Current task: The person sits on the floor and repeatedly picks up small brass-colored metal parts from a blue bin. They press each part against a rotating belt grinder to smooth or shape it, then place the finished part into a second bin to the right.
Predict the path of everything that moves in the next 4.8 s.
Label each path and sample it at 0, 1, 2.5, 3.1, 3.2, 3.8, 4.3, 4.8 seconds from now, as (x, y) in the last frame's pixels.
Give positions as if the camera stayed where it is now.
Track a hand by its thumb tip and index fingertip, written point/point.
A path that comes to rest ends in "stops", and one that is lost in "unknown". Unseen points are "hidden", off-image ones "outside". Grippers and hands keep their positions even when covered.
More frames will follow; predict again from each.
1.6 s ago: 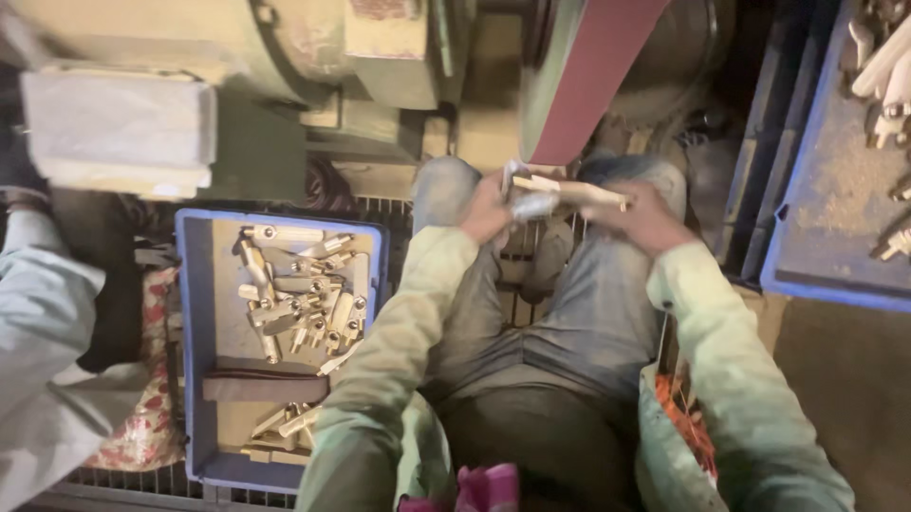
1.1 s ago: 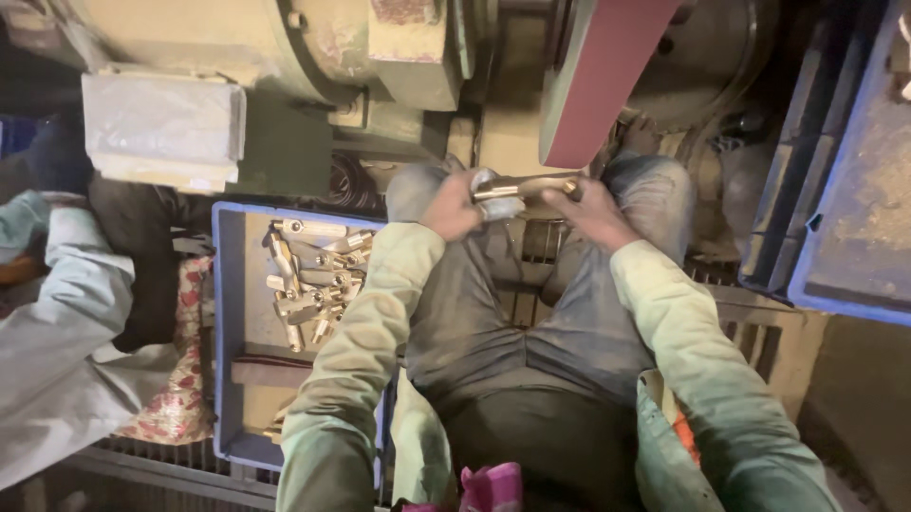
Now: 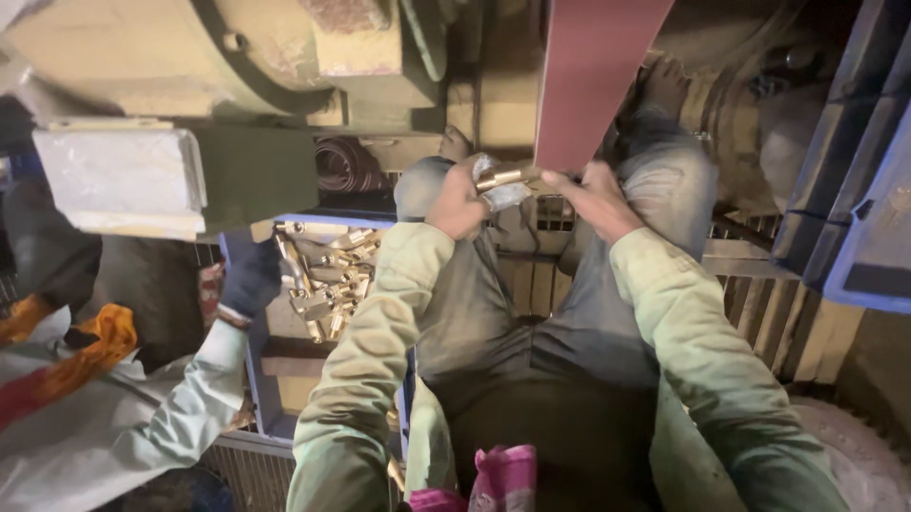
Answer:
brass lever handle: (524, 176) (519, 179) (468, 196) (385, 277) (388, 269) hidden hidden hidden
brass lever handle: hidden hidden hidden hidden hidden hidden outside (645, 244)
left hand: (497, 198)/(504, 168) (485, 211)/(482, 194) (426, 235)/(427, 212) (368, 247)/(382, 253) (374, 235)/(384, 239) (389, 233)/(393, 232) (401, 228)/(398, 214) (594, 263)/(603, 231)
right hand: (546, 178)/(543, 174) (540, 188)/(534, 183) (551, 263)/(547, 242) outside outside/(647, 500) outside outside (624, 269)/(633, 235)

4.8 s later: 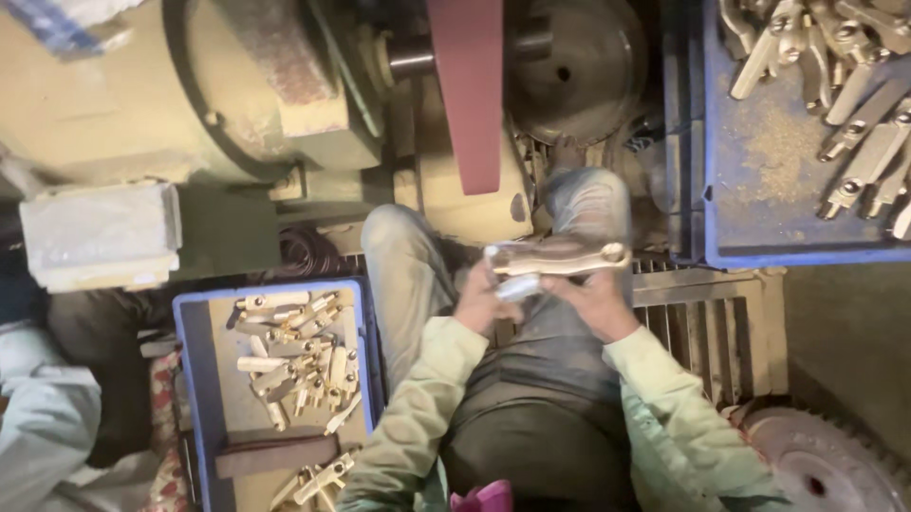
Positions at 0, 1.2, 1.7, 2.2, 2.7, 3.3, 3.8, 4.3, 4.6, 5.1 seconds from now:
brass lever handle: (558, 259) (509, 216) (501, 215) (500, 214) (498, 213) (525, 217) (514, 210) (520, 205) (518, 251) (530, 219)
left hand: (523, 286)/(525, 258) (487, 231)/(492, 234) (479, 238)/(483, 218) (474, 234)/(483, 229) (479, 238)/(479, 218) (491, 230)/(496, 228) (489, 221)/(485, 216) (494, 217)/(489, 210) (495, 268)/(483, 239) (495, 241)/(499, 238)
right hand: (541, 280)/(543, 249) (518, 227)/(522, 206) (525, 210)/(529, 205) (508, 224)/(502, 204) (523, 209)/(518, 196) (534, 228)/(538, 230) (522, 215)/(525, 209) (525, 213)/(528, 211) (545, 265)/(550, 241) (545, 236)/(547, 235)

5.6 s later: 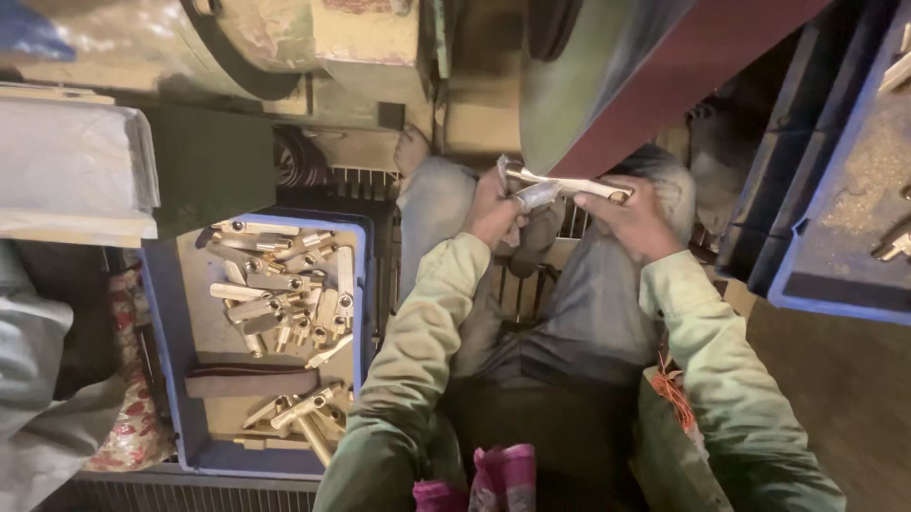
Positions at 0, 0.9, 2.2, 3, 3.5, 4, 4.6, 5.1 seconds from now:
brass lever handle: (569, 185) (573, 231) (511, 181) (519, 226) (499, 181) (512, 177) (491, 166) (295, 279)
left hand: (535, 194)/(529, 179) (540, 251)/(531, 207) (474, 210)/(484, 182) (488, 266)/(478, 231) (454, 213)/(464, 189) (473, 203)/(487, 175) (450, 193)/(447, 178) (272, 275)/(278, 263)
right hand: (580, 198)/(577, 189) (590, 253)/(587, 228) (527, 177)/(523, 168) (562, 222)/(559, 209) (523, 182)/(518, 177) (541, 177)/(536, 173) (517, 176)/(511, 168) (889, 77)/outside

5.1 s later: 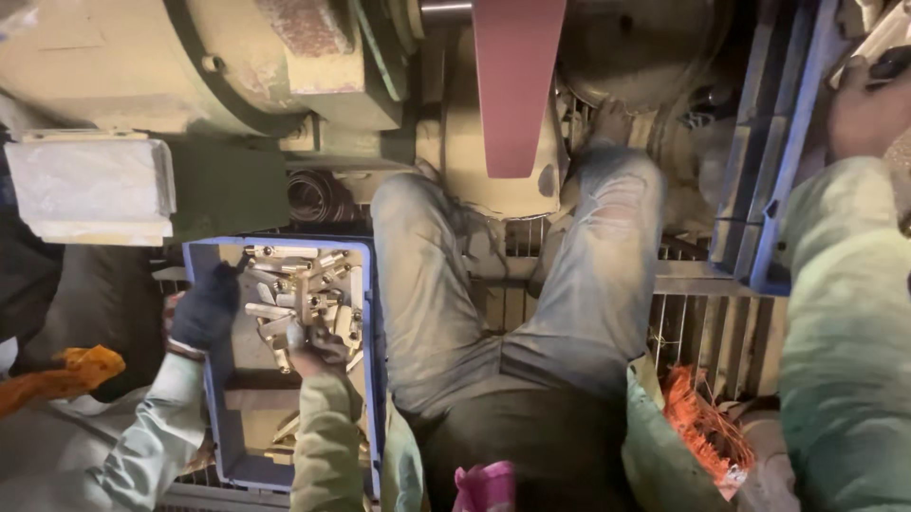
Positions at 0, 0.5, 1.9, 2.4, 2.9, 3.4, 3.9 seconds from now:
brass lever handle: hidden hidden (528, 186) (525, 189) (525, 190) (518, 183) (550, 209)
left hand: (280, 297)/(287, 287) (352, 253)/(359, 243) (507, 197)/(510, 200) (500, 214)/(508, 192) (500, 210)/(504, 210) (486, 211)/(499, 193) (510, 220)/(516, 209)
right hand: (858, 61)/(888, 49) outside (543, 201)/(548, 184) (559, 191)/(562, 183) (551, 198)/(549, 181) (557, 186)/(552, 170) (566, 230)/(568, 216)

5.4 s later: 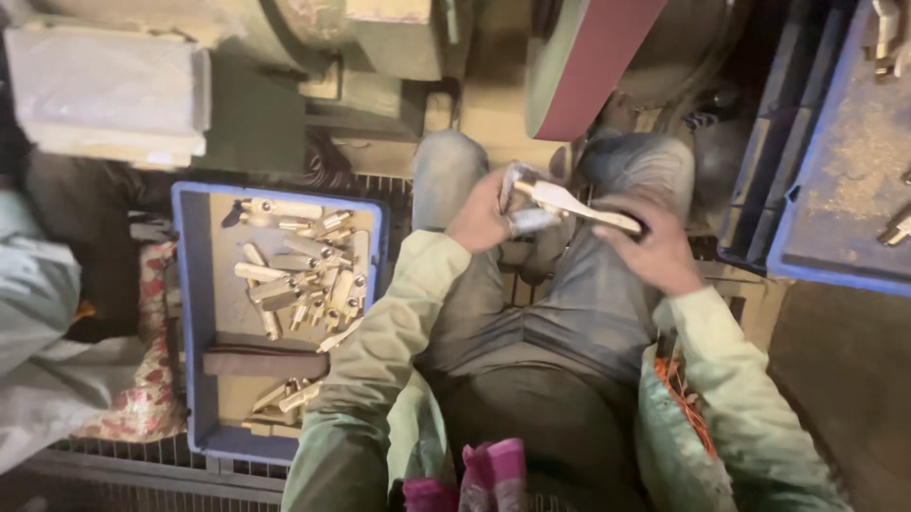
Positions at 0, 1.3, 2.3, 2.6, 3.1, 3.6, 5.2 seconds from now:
brass lever handle: (575, 205) (564, 144) (525, 171) (515, 155) (531, 147) (518, 150) (532, 150)
left hand: (541, 222)/(541, 186) (533, 174)/(536, 163) (507, 194)/(499, 171) (480, 181)/(487, 155) (496, 178)/(508, 154) (492, 173)/(486, 162) (490, 176)/(502, 153)
right hand: (597, 231)/(603, 206) (574, 161)/(575, 150) (542, 181)/(545, 169) (525, 164)/(524, 158) (542, 161)/(538, 156) (527, 160)/(526, 152) (550, 164)/(546, 160)

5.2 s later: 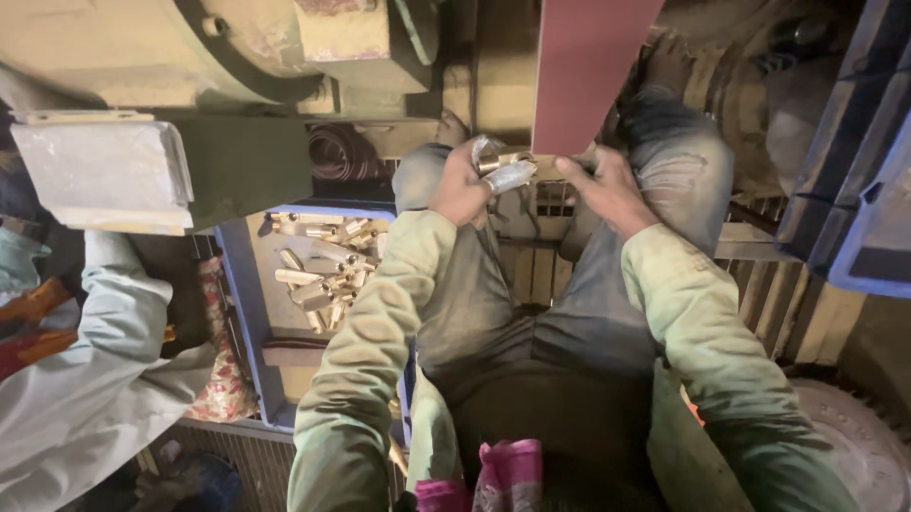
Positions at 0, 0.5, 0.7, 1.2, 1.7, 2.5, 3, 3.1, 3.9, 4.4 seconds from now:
brass lever handle: (530, 162) (516, 162) (511, 160) (337, 246) (331, 250) (322, 256) stops
brass lever handle: hidden hidden hidden hidden hidden (595, 248) (580, 169) (580, 163) (574, 157) (571, 162)
left hand: (491, 185)/(503, 157) (488, 177)/(484, 148) (487, 176)/(484, 158) (327, 280)/(346, 269) (351, 242)/(372, 237) (561, 270)/(558, 227) (556, 187)/(561, 169) (556, 182)/(560, 167) (553, 174)/(552, 161) (534, 176)/(545, 172)
right hand: (561, 164)/(558, 156) (543, 163)/(541, 155) (534, 161)/(532, 155) outside outside (633, 275)/(649, 232) (601, 174)/(611, 164) (597, 166)/(612, 160) (598, 153)/(603, 145) (583, 168)/(584, 144)

